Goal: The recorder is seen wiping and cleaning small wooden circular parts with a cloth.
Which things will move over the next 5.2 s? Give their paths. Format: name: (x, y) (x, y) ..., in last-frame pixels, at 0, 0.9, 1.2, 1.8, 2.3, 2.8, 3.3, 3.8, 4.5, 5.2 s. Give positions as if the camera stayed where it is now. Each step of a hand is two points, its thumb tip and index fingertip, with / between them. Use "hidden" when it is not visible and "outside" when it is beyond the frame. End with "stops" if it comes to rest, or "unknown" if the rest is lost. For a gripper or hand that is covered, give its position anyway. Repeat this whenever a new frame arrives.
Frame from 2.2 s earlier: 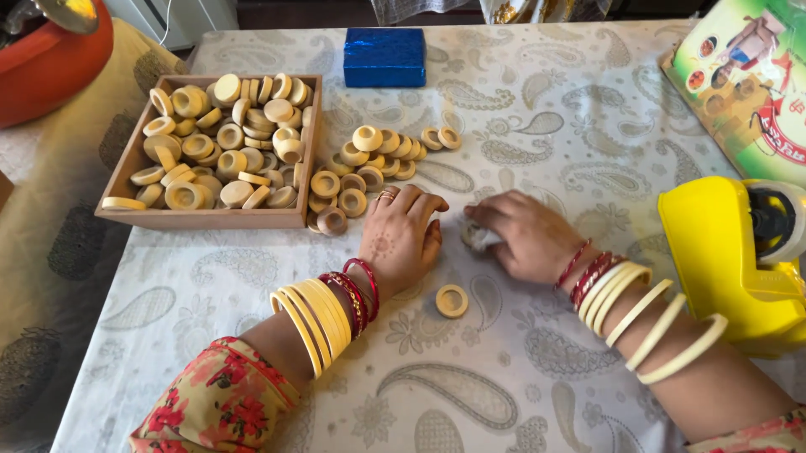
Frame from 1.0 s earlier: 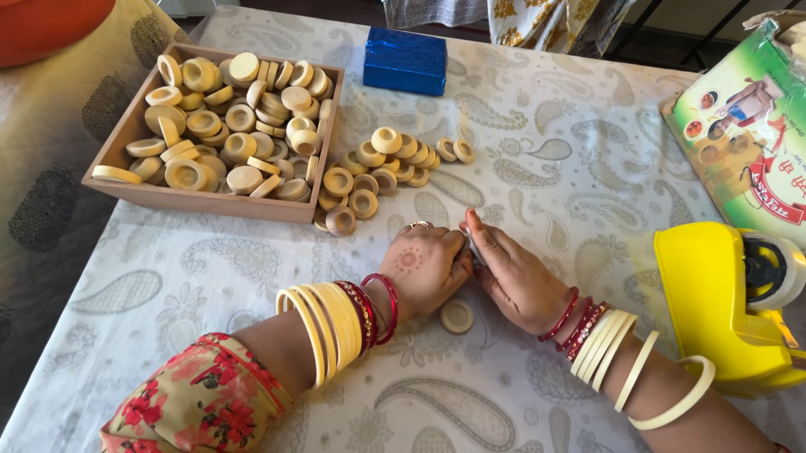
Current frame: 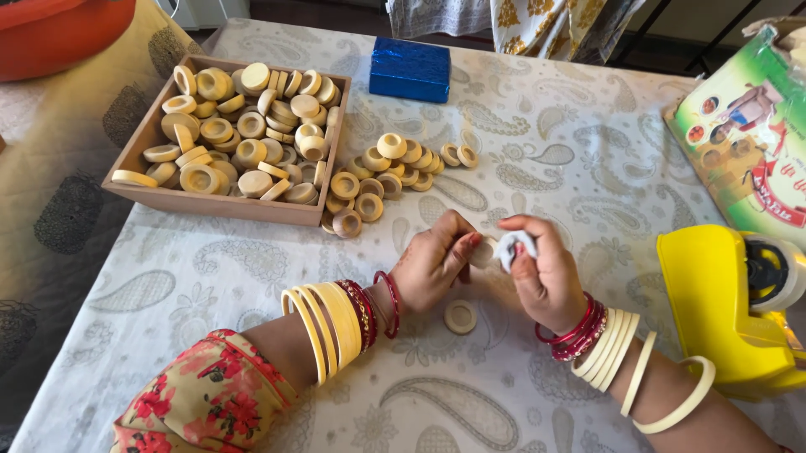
small white cloth: (513, 248) (487, 249) (482, 271) (491, 271) (493, 248) (472, 256) (488, 260) (481, 254) (480, 256) (498, 214)
round wooden disc: (481, 253) (476, 243) (480, 259) (495, 251) (476, 239) (476, 239) (477, 240) (458, 249) stops
round wooden disc: hidden hidden hidden hidden hidden hidden hidden hidden (378, 183) (450, 265)
left hand: (475, 242)/(471, 243) (477, 251)/(479, 235) (474, 252)/(485, 256) (471, 272)/(490, 252) (474, 247)/(470, 234) (467, 270)/(473, 242) (475, 251)/(463, 239) (386, 156)/(374, 142) (375, 179)/(371, 172) (465, 270)/(466, 210)
right hand: (516, 251)/(508, 227) (492, 255)/(495, 251) (490, 280)/(491, 283) (497, 261)/(501, 253) (490, 246)/(479, 219) (490, 255)/(487, 237) (478, 258)/(463, 238) (476, 253)/(460, 240) (472, 256)/(458, 240) (518, 237)/(496, 210)

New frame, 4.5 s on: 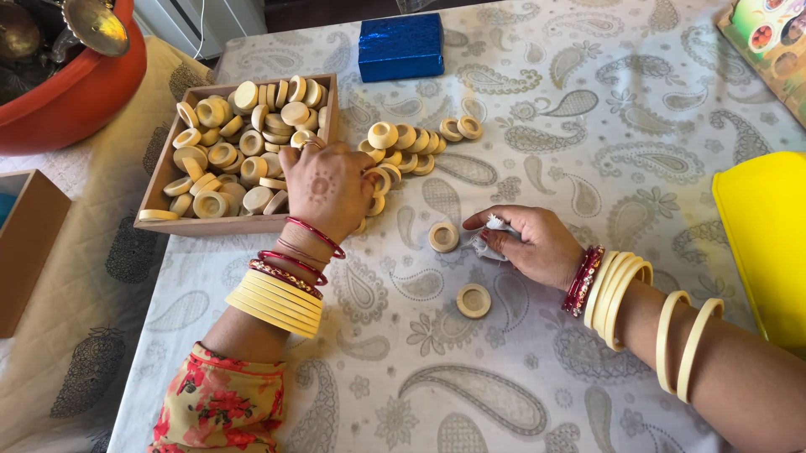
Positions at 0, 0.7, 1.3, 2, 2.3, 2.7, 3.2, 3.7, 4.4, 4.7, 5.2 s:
small white cloth: (491, 239) (507, 192) (490, 262) (466, 272) (483, 282) (468, 284) (477, 266) (449, 264) (521, 248) (538, 218) (466, 279)
round wooden disc: (375, 181) (443, 255) (419, 260) (392, 275) hidden hidden hidden hidden (419, 288) (416, 283) (411, 275)
left hand: (372, 178)/(368, 171) (475, 256)/(469, 193) (452, 277)/(459, 211) (455, 280)/(466, 246) (456, 288)/(466, 251) (464, 285)/(475, 251) (467, 288)/(469, 250) (463, 288)/(471, 252) (464, 285)/(473, 254) (472, 252)/(465, 247) (437, 226)/(444, 222)
right hand: (482, 240)/(466, 226) (534, 212)/(504, 187) (515, 255)/(460, 234) (468, 281)/(452, 267) (501, 282)/(469, 281) (481, 276)/(455, 262) (485, 267)/(468, 253) (474, 291)/(472, 291) (529, 245)/(518, 233) (546, 217)/(541, 201) (487, 268)/(445, 257)

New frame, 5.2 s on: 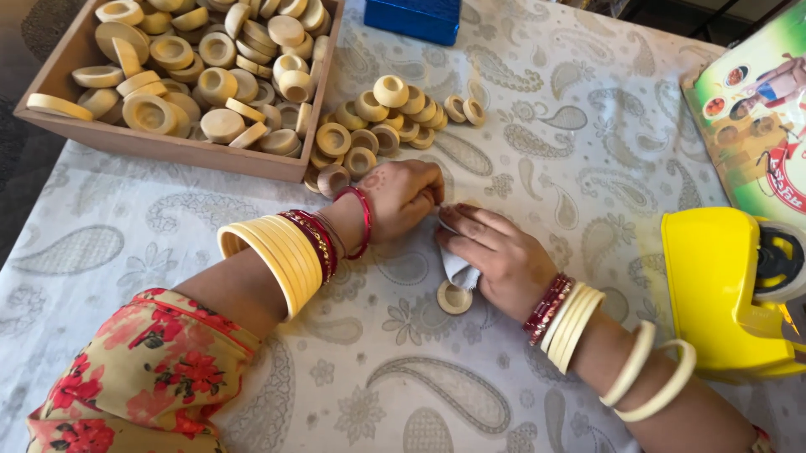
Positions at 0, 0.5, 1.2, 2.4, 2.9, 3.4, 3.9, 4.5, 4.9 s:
small white cloth: (457, 262) (510, 231) (471, 276) (469, 249) (505, 236) (512, 218) (517, 217) (494, 240) (496, 248)
round wooden disc: (448, 249) (444, 239) (444, 239) (444, 239) (444, 229) (444, 220) (444, 211) (469, 201) (475, 196)
left hand: (428, 200)/(435, 197) (435, 190)/(440, 192) (445, 208)/(466, 180) (440, 182)/(440, 162) (461, 225)/(477, 193) (448, 252)/(478, 227) (444, 232)/(450, 208) (466, 223)/(480, 185) (457, 211)/(481, 184)
right hand: (479, 253)/(440, 234) (492, 232)/(491, 229) (478, 270)/(453, 260) (484, 237)/(444, 213) (495, 240)/(489, 232) (532, 235)/(502, 177) (525, 225)/(511, 209) (489, 260)/(480, 249) (477, 263)/(491, 242)

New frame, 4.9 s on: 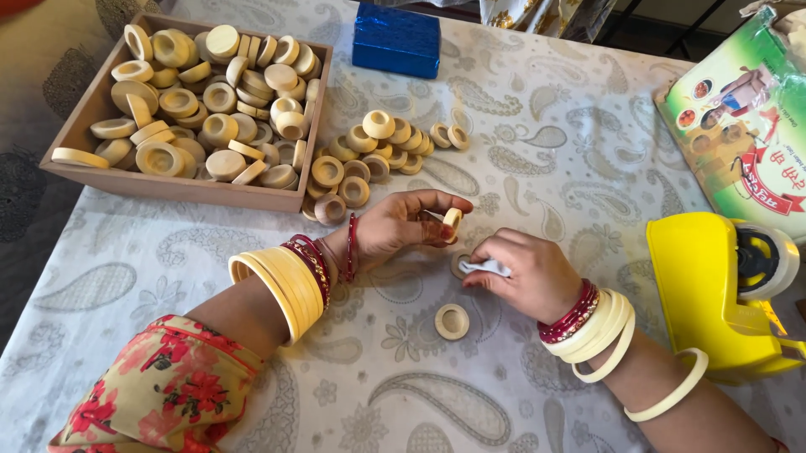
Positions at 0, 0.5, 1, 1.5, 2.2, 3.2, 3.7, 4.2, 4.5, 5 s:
small white cloth: (485, 267) (492, 243) (496, 250) (493, 242) (511, 207) (484, 222) (469, 240) (482, 234) (486, 231) (480, 220)
round wooden disc: (452, 223) (470, 233) (471, 230) (466, 224) (457, 224) (450, 223) (449, 215) (455, 237) (449, 223) (342, 135)
left hand: (445, 234)/(466, 207) (458, 246)/(479, 224) (451, 246)/(468, 217) (450, 239)/(462, 211) (437, 221)/(453, 209) (432, 229)/(443, 217) (426, 216)/(433, 203) (445, 254)/(454, 233) (438, 233)/(436, 216) (337, 132)/(325, 127)
right hand: (468, 283)/(479, 262) (483, 254)/(485, 249) (483, 249)/(495, 236) (481, 242)/(488, 224) (498, 229)/(494, 223) (483, 237)/(477, 227) (462, 258)/(454, 243) (481, 254)/(474, 240) (476, 252)/(476, 240) (473, 240)/(468, 224)

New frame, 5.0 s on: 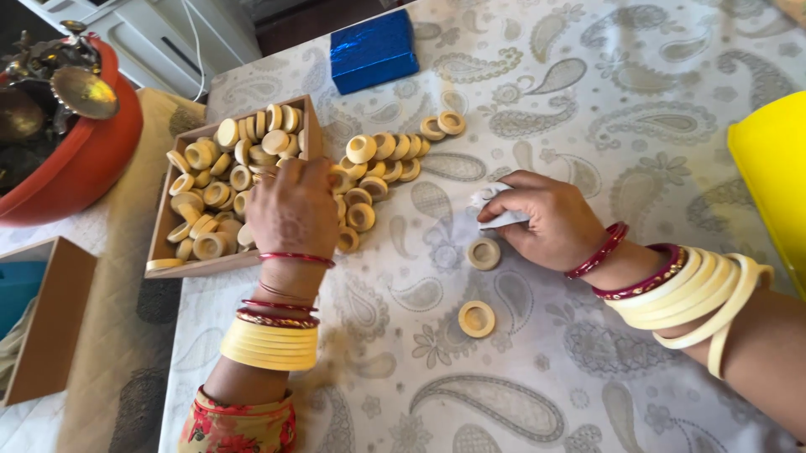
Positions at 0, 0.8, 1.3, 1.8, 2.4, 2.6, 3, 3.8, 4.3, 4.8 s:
small white cloth: (497, 208) (496, 211) (510, 194) (488, 237) (489, 253) (487, 248) (517, 266) (480, 250) (479, 226) (486, 250)
round wooden disc: (482, 253) (482, 253) (486, 256) (455, 234) (472, 260) (470, 259) (482, 253) (463, 224) (459, 229) (430, 215)
left hand: (336, 174)/(328, 173) (324, 176)/(322, 158) (491, 271)/(492, 235) (462, 245)/(460, 209) (469, 253)/(489, 238) (472, 260)/(490, 239) (466, 263)/(478, 247) (466, 231)/(437, 196) (462, 240)/(450, 217) (429, 219)/(423, 201)
right hand: (498, 229)/(484, 216) (497, 231)/(482, 221) (511, 213)/(495, 202) (496, 246)/(476, 235) (496, 267)/(488, 268) (492, 266)/(493, 263) (502, 259)/(485, 239) (483, 241)/(470, 228) (495, 239)/(468, 205) (477, 255)/(485, 246)

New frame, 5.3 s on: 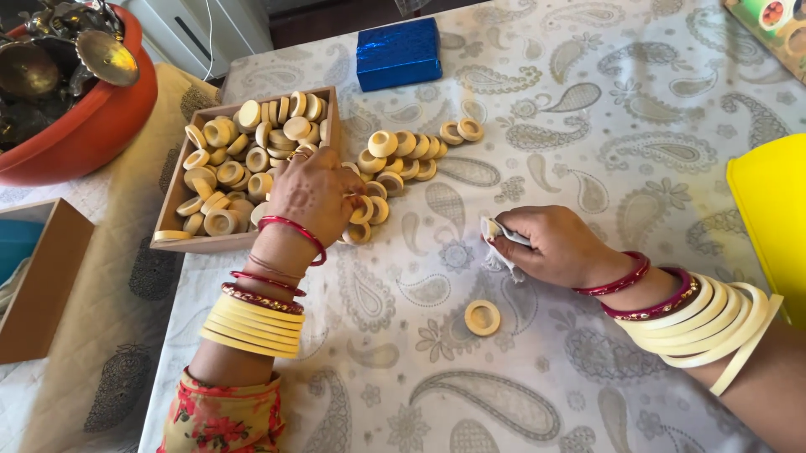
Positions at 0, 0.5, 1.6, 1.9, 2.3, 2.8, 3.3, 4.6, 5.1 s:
small white cloth: (502, 245) (504, 246) (490, 246) (528, 218) (501, 269) (516, 248) (516, 270) (517, 278) (507, 271)
round wooden disc: (482, 317) (482, 317) (485, 228) (498, 237) (493, 231) (485, 223) (491, 235) (433, 175) hidden
left hand: (355, 198)/(361, 191) (355, 193)/(360, 171) (478, 227)/(487, 231) (500, 248)/(498, 243) (496, 264)/(489, 239) (480, 228)/(485, 206) (478, 228)/(503, 222) (439, 197)/(441, 188) (360, 168)/(346, 159)
right hand: (494, 243)/(495, 238) (496, 243)/(500, 239) (514, 234)/(488, 227) (516, 229)/(501, 216) (511, 251)/(481, 234) (514, 236)/(494, 212) (520, 261)/(504, 257) (507, 283)/(482, 252) (501, 282)/(464, 239)

